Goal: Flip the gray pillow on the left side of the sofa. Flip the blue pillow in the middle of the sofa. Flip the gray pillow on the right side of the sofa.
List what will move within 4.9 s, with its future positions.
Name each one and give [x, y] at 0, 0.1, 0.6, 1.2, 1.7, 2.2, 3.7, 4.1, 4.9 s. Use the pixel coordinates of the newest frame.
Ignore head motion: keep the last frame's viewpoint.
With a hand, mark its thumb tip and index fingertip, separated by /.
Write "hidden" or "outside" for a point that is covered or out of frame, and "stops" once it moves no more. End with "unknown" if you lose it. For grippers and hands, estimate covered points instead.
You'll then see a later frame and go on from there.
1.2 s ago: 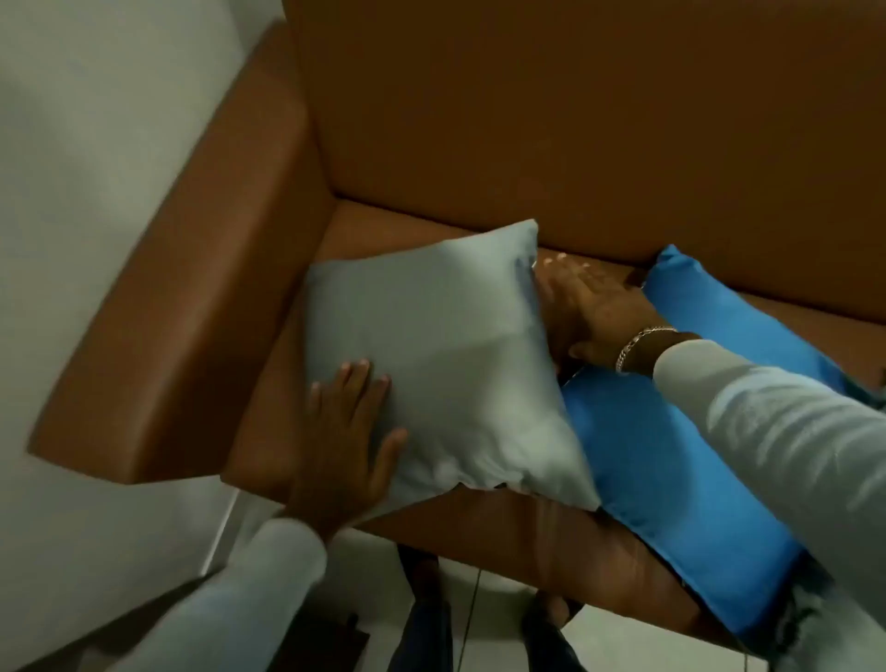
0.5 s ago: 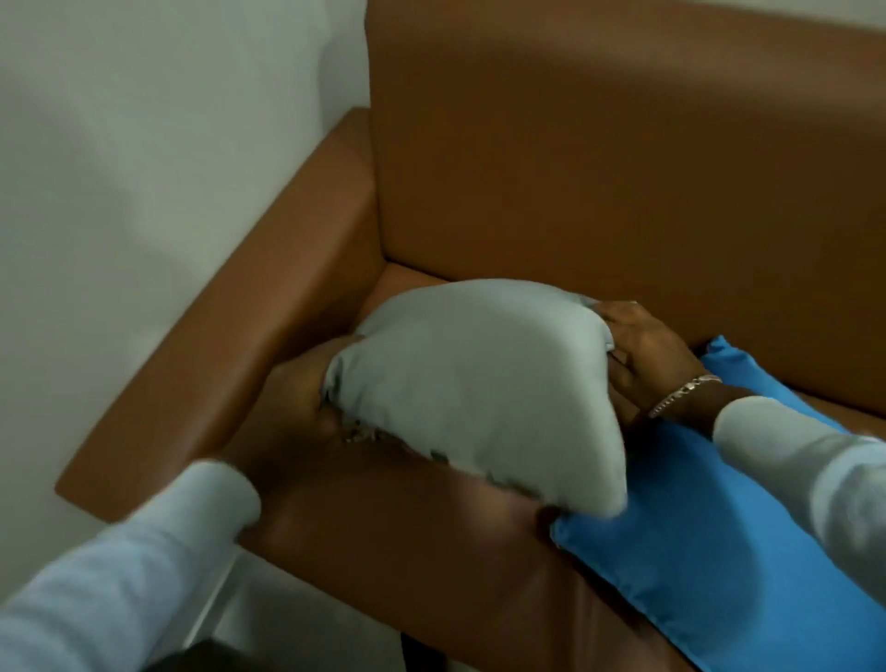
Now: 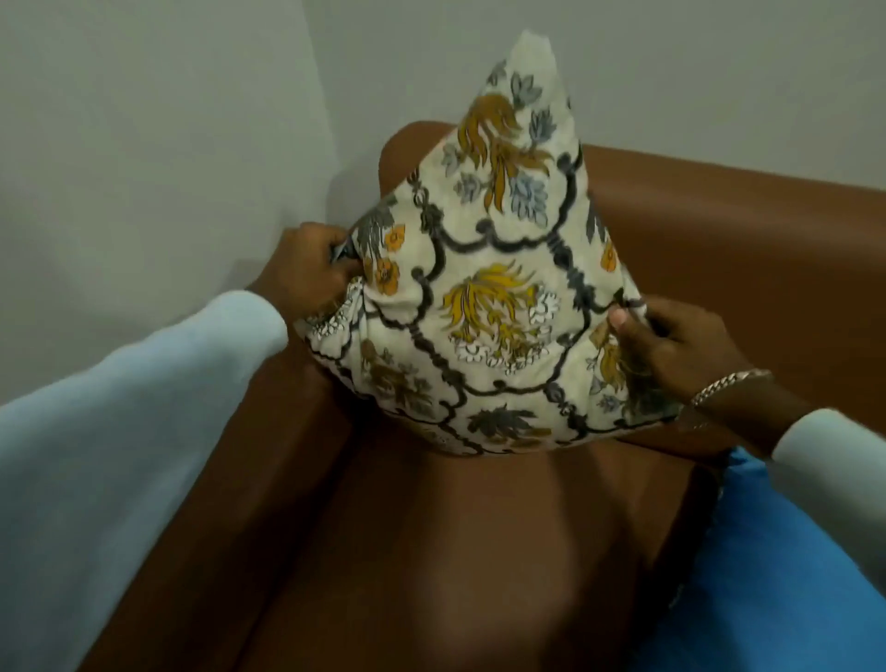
gray pillow with cream floral side: [485, 298] [483, 289] [463, 325] outside stops
blue pillow with fan-patterned side: [775, 589] [775, 589] [775, 589] [775, 589] outside outside [855, 433] stops
left hand: [356, 266]/[344, 276] [360, 255]/[354, 262] [359, 313]/[356, 284] outside outside [851, 507]/[847, 469] outside outside outside
right hand: [611, 311]/[632, 350] [608, 291]/[630, 332] [563, 342]/[581, 310] outside outside outside outside outside outside

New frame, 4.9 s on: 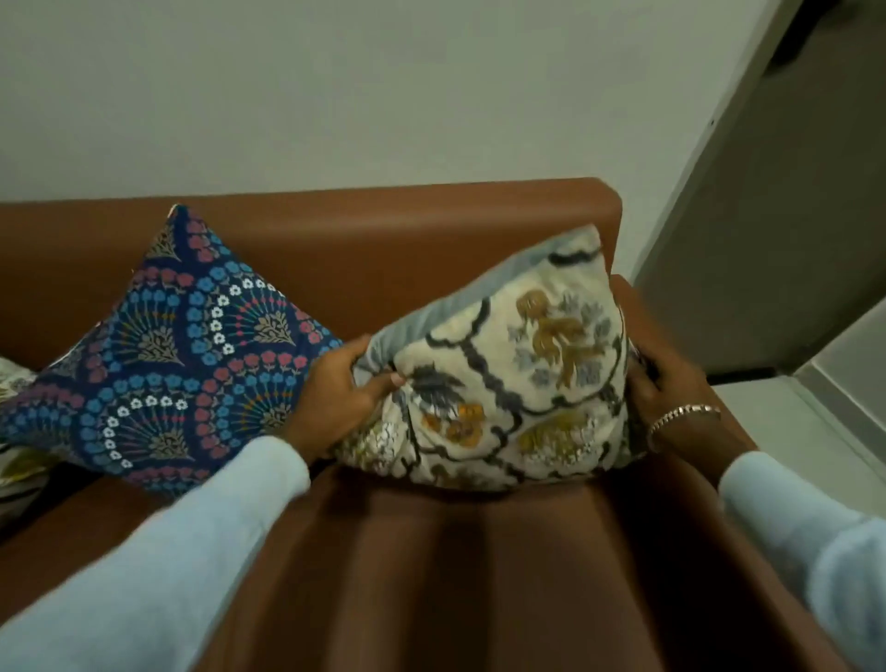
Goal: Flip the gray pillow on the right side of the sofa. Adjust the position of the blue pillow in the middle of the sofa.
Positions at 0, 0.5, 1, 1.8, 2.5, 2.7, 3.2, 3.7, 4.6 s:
blue pillow with fan-patterned side: [180, 367] [180, 367] [180, 367] [180, 367] [200, 349] [177, 359] [172, 369] [162, 386] [227, 380]
gray pillow with cream floral side: [505, 381] [501, 316] [506, 342] [521, 358] [425, 335] stops
left hand: [402, 379]/[400, 344] [386, 293]/[386, 282] [511, 380]/[506, 329] [476, 444]/[422, 412] [128, 390]/[34, 370] [99, 394]/[27, 378] [87, 386]/[36, 376] [118, 409]/[47, 374] [56, 418]/[36, 363]
right hand: [623, 355]/[616, 352] [581, 266]/[588, 288] [514, 325]/[511, 285] [590, 362]/[604, 336] [304, 356]/[329, 316] [279, 362]/[295, 338] [270, 353]/[282, 347] [262, 362]/[284, 324] [220, 367]/[213, 317]

